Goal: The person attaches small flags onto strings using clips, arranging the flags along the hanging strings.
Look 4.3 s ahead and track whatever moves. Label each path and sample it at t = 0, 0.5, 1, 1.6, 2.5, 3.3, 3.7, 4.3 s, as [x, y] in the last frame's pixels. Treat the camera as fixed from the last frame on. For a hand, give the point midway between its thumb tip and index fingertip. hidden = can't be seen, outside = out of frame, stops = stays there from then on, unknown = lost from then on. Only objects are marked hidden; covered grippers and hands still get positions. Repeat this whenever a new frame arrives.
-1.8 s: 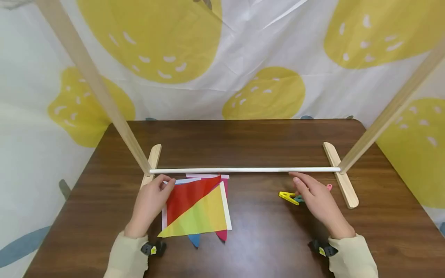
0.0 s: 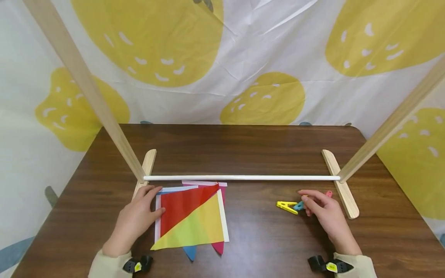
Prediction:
red triangular flag: [177, 205] [177, 203] [178, 202] [175, 202] [173, 201] [172, 201] [173, 199] [180, 196]
blue triangular flag: [190, 251] [194, 248] [196, 206] [190, 207] stops
left hand: [169, 196] [169, 199] [165, 201] [165, 199] [160, 189] [161, 192] stops
right hand: [299, 191] [310, 190] [310, 197] [311, 200] [306, 205] [306, 203] stops

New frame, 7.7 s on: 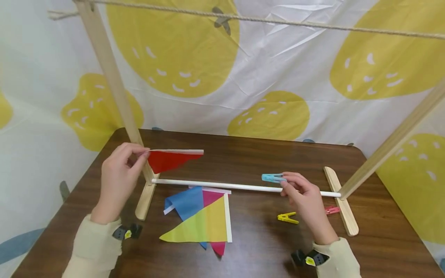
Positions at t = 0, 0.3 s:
red triangular flag: [168, 160] [166, 150]
light blue clothespin: [273, 178] [266, 171]

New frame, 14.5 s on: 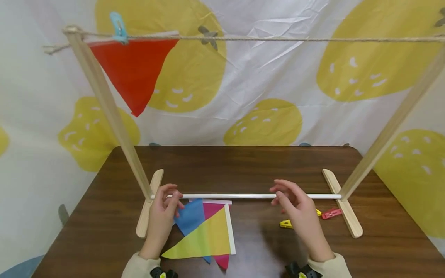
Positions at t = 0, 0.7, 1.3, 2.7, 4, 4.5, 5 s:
yellow triangular flag: [208, 239] [208, 239] [208, 239] [210, 240] [213, 231] [211, 234] [210, 235]
blue triangular flag: [192, 218] [192, 218] [192, 218] [181, 215] [177, 203] stops
left hand: [184, 186] [190, 195] [207, 208] [218, 226] [214, 216] [217, 222] [216, 221]
right hand: [275, 184] [286, 189] [290, 195] [289, 201] [287, 211] [286, 211] [285, 214]

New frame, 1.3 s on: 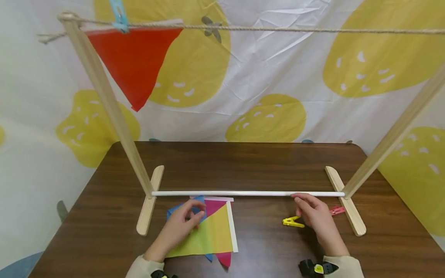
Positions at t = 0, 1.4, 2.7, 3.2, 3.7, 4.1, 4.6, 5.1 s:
blue triangular flag: [195, 210] [184, 215] [183, 205] stops
magenta triangular flag: [213, 208] [213, 208] [212, 202] [213, 202] [211, 205] [222, 252] [230, 242] [231, 245]
yellow clothespin: [293, 222] [293, 222] [293, 222] [286, 219] [284, 219] stops
left hand: [208, 206] [220, 224] [216, 214] [219, 219] [218, 219] [214, 212] [215, 215] [214, 210]
right hand: [293, 193] [292, 199] [290, 208] [289, 209] [288, 212] [288, 213] stops

